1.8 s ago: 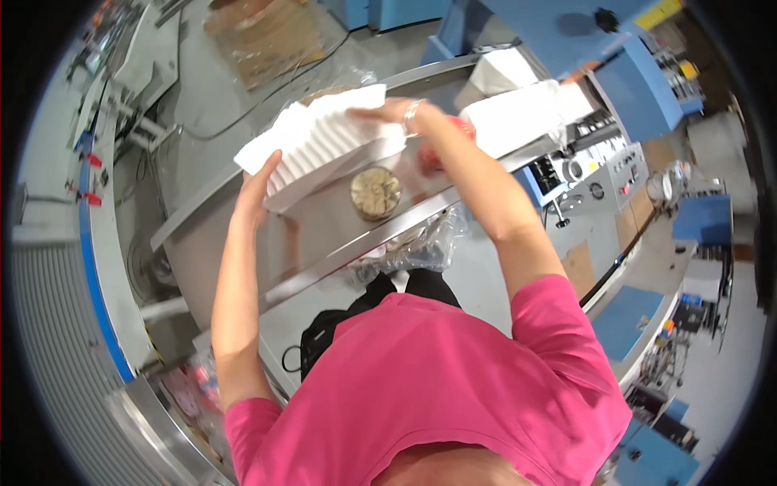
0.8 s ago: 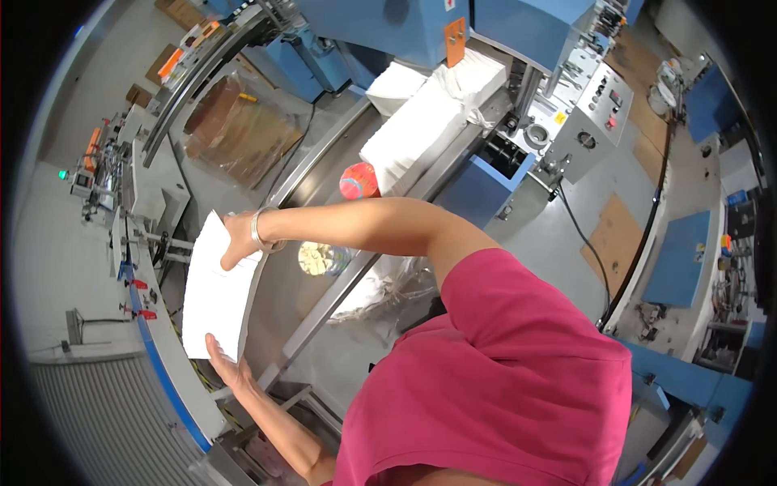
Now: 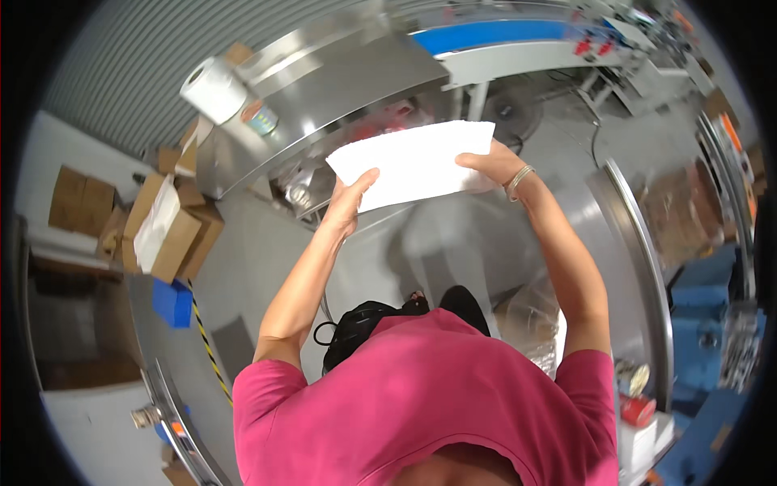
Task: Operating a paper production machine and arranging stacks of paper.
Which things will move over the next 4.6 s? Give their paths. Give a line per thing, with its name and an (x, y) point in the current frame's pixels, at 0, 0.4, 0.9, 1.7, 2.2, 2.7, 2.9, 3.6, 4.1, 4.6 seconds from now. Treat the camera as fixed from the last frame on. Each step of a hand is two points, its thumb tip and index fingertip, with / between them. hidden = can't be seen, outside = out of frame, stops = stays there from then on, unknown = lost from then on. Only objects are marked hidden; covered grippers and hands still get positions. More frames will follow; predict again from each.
long stack of white paper napkins: (413, 163) (343, 99) (321, 91) (329, 89) (328, 74) (329, 74) (328, 74) (323, 75) stops
left hand: (376, 171)/(364, 155) (309, 105)/(303, 111) (277, 89)/(266, 100) (259, 110)/(235, 114) (389, 59)/(365, 51) (380, 65)/(369, 52) (379, 65)/(371, 54) (381, 70)/(380, 56) (380, 68)/(379, 55) (383, 59)/(372, 52)
right hand: (460, 157)/(452, 142) (374, 81)/(376, 86) (334, 64)/(353, 73) (358, 50)/(358, 72) (374, 46)/(376, 65) (382, 57)/(370, 50) (383, 56)/(369, 48) (388, 61)/(376, 56) (387, 61)/(375, 54) (388, 61)/(381, 57)

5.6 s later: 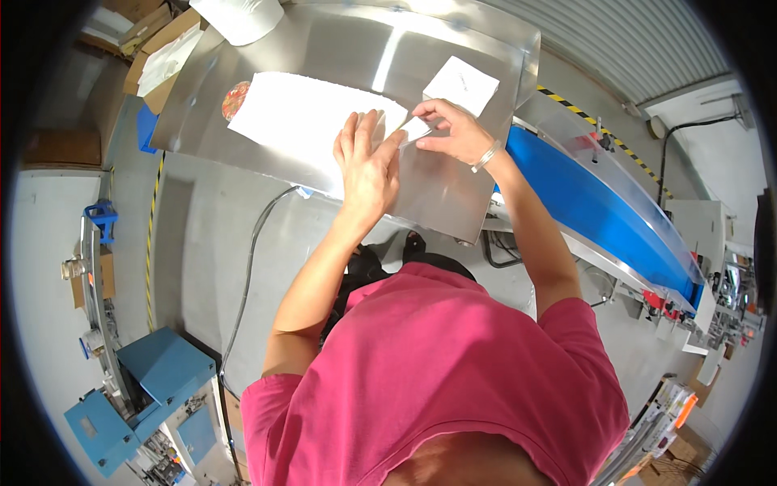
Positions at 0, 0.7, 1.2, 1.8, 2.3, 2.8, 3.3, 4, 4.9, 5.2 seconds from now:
long stack of white paper napkins: (310, 122) (304, 123) (299, 120) (312, 124) (333, 127) (327, 127) (325, 125) (293, 118) (280, 114) (279, 116)
small white napkin bundle: (414, 130) (474, 160) (575, 197) (599, 307) (599, 307) (599, 307) hidden hidden hidden hidden
thick white napkin bundle: hidden hidden hidden hidden hidden hidden hidden (380, 146) (384, 147) (404, 149)
left hand: (390, 154)/(401, 134) (380, 126)/(386, 118) (386, 126)/(392, 121) (385, 141)/(379, 115) (277, 102)/(279, 89) (266, 125)/(268, 112) (271, 130)/(272, 118) (333, 120)/(346, 99) (340, 112)/(357, 101) (346, 120)/(350, 101)
right hand: (423, 143)/(418, 111) (499, 133)/(497, 127) (578, 173)/(604, 163) (406, 126)/(405, 92) (413, 122)/(400, 85) (412, 117)/(378, 79) (409, 115)/(374, 81) (406, 116)/(377, 94) (421, 123)/(391, 101) (437, 133)/(419, 109)

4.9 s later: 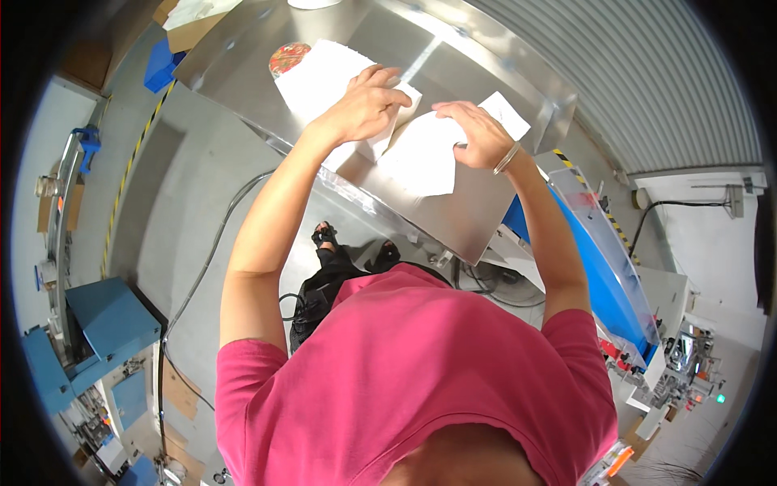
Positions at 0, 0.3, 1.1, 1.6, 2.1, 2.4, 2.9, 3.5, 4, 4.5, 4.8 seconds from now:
long stack of white paper napkins: (330, 87) (329, 89) (336, 87) (369, 119) (422, 150) (425, 152) (425, 145) (411, 139) (412, 139) (417, 136) (410, 135)
can with red patterned lid: (289, 60) (289, 60) (289, 60) (314, 77) (351, 97) stops
thick white napkin bundle: (422, 154) (435, 161) (525, 95) stops
small white napkin bundle: hidden hidden hidden hidden hidden hidden (563, 222) (647, 317) stops
small white napkin bundle: hidden hidden hidden hidden hidden hidden hidden (610, 223) (552, 217) (641, 279) (641, 279)
small white napkin bundle: hidden hidden hidden hidden hidden hidden hidden hidden hidden (500, 193) (536, 210)
left hand: (391, 107)/(408, 102) (394, 117)/(401, 101) (386, 120)/(395, 92) (315, 73)/(314, 60) (458, 211)/(468, 175) (447, 205)/(466, 184) (444, 203)/(461, 180) (435, 193)/(451, 180) (427, 184)/(439, 162) (432, 189)/(446, 172) (420, 176)/(430, 155)
right hand: (459, 143)/(440, 114) (467, 156)/(458, 129) (464, 113)/(472, 92) (421, 143)/(434, 117) (461, 200)/(473, 174) (468, 203)/(482, 175) (471, 206)/(475, 187) (510, 210)/(528, 192) (547, 213)/(552, 221) (457, 191)/(468, 167) (544, 205)/(542, 214)

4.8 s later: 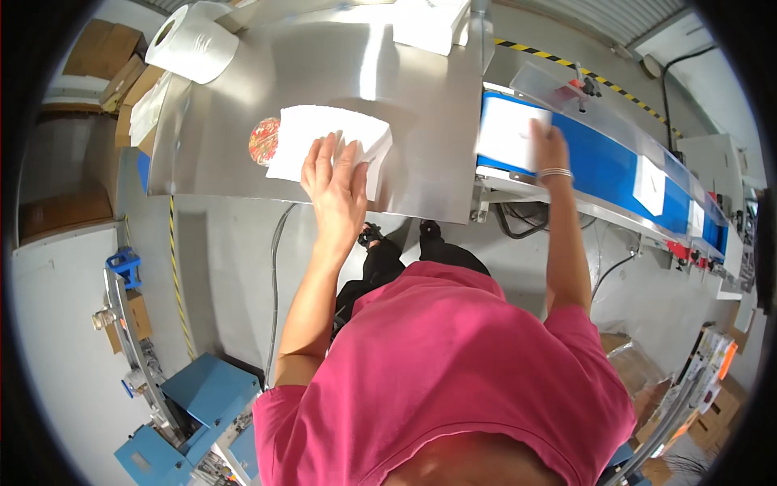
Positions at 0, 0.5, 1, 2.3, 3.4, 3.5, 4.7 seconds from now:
long stack of white paper napkins: (325, 141) (324, 135) (324, 137) (320, 134) (318, 135) (318, 135) (303, 124)
small white napkin bundle: (512, 134) (617, 166) (617, 166) (617, 166) hidden hidden hidden
small white napkin bundle: hidden (405, 148) (552, 138) (687, 205) hidden hidden hidden
small white napkin bundle: hidden hidden hidden (412, 136) (650, 182) stops
small white napkin bundle: hidden hidden hidden hidden (530, 131) (534, 130) (671, 189)
left hand: (359, 169)/(354, 146) (366, 170)/(365, 151) (349, 166)/(349, 146) (330, 159)/(316, 132) (313, 154)/(312, 134) stops
right hand: (528, 122)/(536, 131) (400, 159)/(393, 128) (553, 127)/(579, 123) (433, 123)/(438, 119) (551, 125)/(575, 129) (541, 123)/(565, 121) (355, 140)/(350, 108)

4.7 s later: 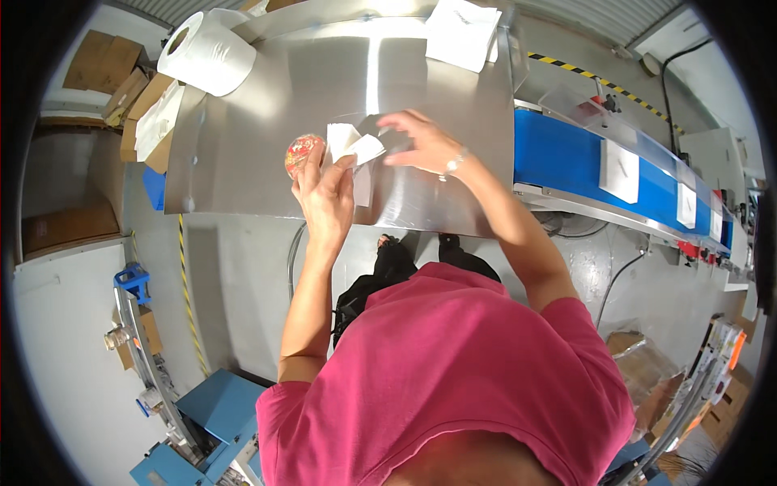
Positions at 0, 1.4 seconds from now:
thick white napkin bundle: (461, 34) (493, 31)
small white napkin bundle: (365, 151) (702, 221)
left hand: (348, 174)/(348, 157) (479, 42)/(466, 25)
right hand: (395, 158)/(388, 126) (584, 149)/(599, 148)

